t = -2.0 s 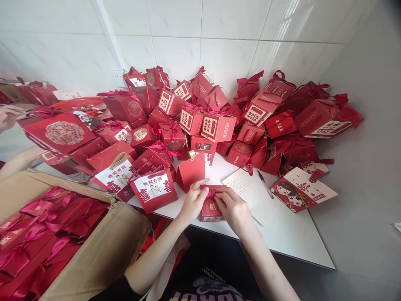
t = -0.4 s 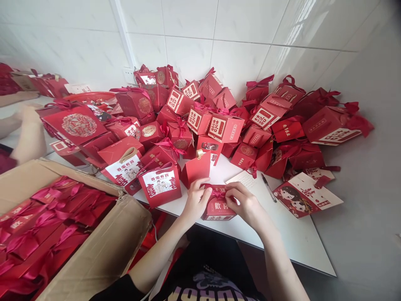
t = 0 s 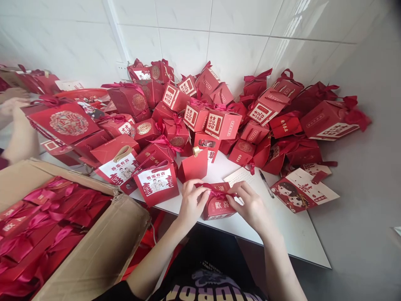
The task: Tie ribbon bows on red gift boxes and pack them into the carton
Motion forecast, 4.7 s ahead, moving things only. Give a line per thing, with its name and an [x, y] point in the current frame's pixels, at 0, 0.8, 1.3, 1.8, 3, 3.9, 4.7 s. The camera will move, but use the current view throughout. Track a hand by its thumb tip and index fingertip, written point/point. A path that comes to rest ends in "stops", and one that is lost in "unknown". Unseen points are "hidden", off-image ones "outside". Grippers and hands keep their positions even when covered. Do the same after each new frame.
red gift box with ribbon bow: [219, 202] [220, 201] [216, 200] [216, 199] [216, 200] [216, 200] [207, 206]
left hand: [206, 190]/[209, 191] [215, 195]/[216, 194] [211, 194]/[208, 197] [209, 192]/[206, 198] [209, 193]/[205, 201] [205, 197]/[202, 196] [202, 193]/[207, 189]
right hand: [230, 194]/[229, 195] [219, 174]/[211, 174] [221, 191]/[228, 204] [220, 190]/[223, 200] [225, 194]/[230, 201] [233, 191]/[237, 191] [214, 189]/[216, 175]

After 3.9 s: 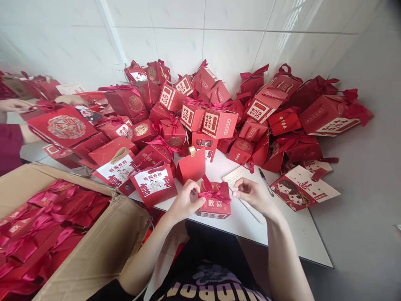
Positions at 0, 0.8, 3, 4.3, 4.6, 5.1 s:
red gift box with ribbon bow: [214, 200] [205, 206] [185, 212] stops
red gift bag with white cartoon panel: [154, 184] [154, 184] [154, 184] [149, 188] [148, 188] [144, 186]
red gift bag with window and gold handle: [191, 166] [191, 166] [191, 166] [191, 166] [191, 166] [191, 177]
left hand: [202, 197]/[199, 196] [199, 193]/[204, 189] unknown
right hand: [229, 190]/[234, 190] [211, 188]/[213, 175] [142, 198]/[132, 191] [154, 176]/[148, 175] [151, 176]/[148, 170] [193, 165]/[189, 170]

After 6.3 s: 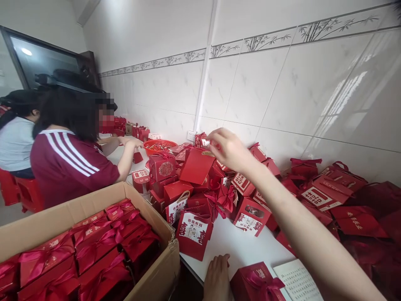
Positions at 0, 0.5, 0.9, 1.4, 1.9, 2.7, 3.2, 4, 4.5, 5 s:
red gift box with ribbon bow: [257, 284] [257, 284] [257, 284] [257, 284] [257, 284] [257, 284] [257, 284] [257, 284] [269, 293] [267, 294]
red gift bag with window and gold handle: [197, 166] [197, 166] [183, 187] [196, 170] [195, 152] [196, 159] [194, 174] [198, 173] stops
left hand: [222, 280]/[228, 256] [221, 280]/[229, 255] [224, 278]/[229, 256] [225, 283]/[231, 259] [228, 283]/[233, 261] [224, 277]/[234, 262] [226, 282]/[232, 261] [230, 264]/[232, 259] [263, 276]/[262, 268] [267, 285]/[265, 278]

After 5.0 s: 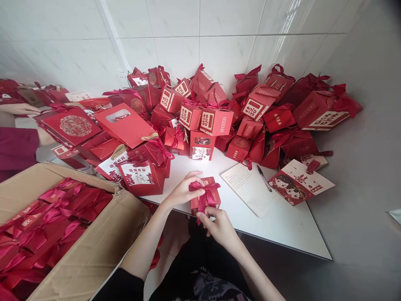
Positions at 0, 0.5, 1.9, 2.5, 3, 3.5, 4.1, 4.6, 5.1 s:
red gift box with ribbon bow: [204, 196] [207, 198] [208, 198] [208, 197] [207, 197] [206, 196] [208, 196] [209, 192] [214, 183]
left hand: [205, 191]/[204, 188] [205, 193]/[207, 193] [207, 192]/[207, 193] [207, 192]/[207, 193] [207, 191]/[207, 191] [195, 181]/[192, 185] [196, 186]/[194, 195] [200, 186]/[198, 188] [220, 202]/[223, 208]
right hand: [197, 212]/[203, 225] [196, 216]/[202, 229] [218, 210]/[223, 225] [213, 236]/[210, 236] [197, 217]/[196, 236] [223, 179]/[229, 193] [220, 183]/[224, 194] [208, 205]/[222, 172] [212, 198]/[242, 162]

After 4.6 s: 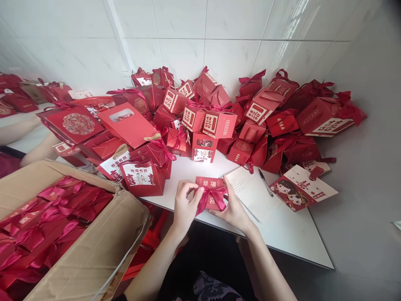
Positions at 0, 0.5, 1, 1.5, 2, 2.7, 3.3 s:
red gift box with ribbon bow: [211, 195] [217, 186] [221, 189] [230, 180] [209, 189] [167, 206] [135, 215]
left hand: [202, 188]/[200, 190] [224, 206]/[227, 212] [226, 217]/[229, 222] [202, 241]/[208, 248] unknown
right hand: [209, 208]/[224, 174] [215, 201]/[246, 166] [217, 207]/[252, 167] [229, 199]/[259, 160] unknown

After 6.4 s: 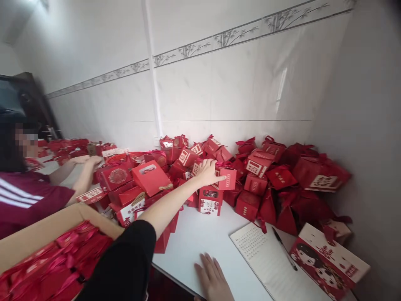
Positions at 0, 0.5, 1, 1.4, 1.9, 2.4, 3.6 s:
red gift box with double-happiness print and ribbon: [222, 178] [233, 183] [219, 256] [220, 257] [227, 247] [205, 251] [212, 262]
left hand: [223, 178]/[215, 163] [228, 195]/[226, 174] [200, 263]/[202, 226] [218, 261]/[221, 262] [169, 230]/[169, 232] [209, 193]/[208, 197] [203, 257]/[194, 262]
right hand: [199, 295]/[193, 266] outside/[191, 264] [257, 248]/[249, 261] [230, 231]/[233, 241] [278, 234]/[282, 244] [229, 197]/[234, 201] [232, 254]/[233, 268]

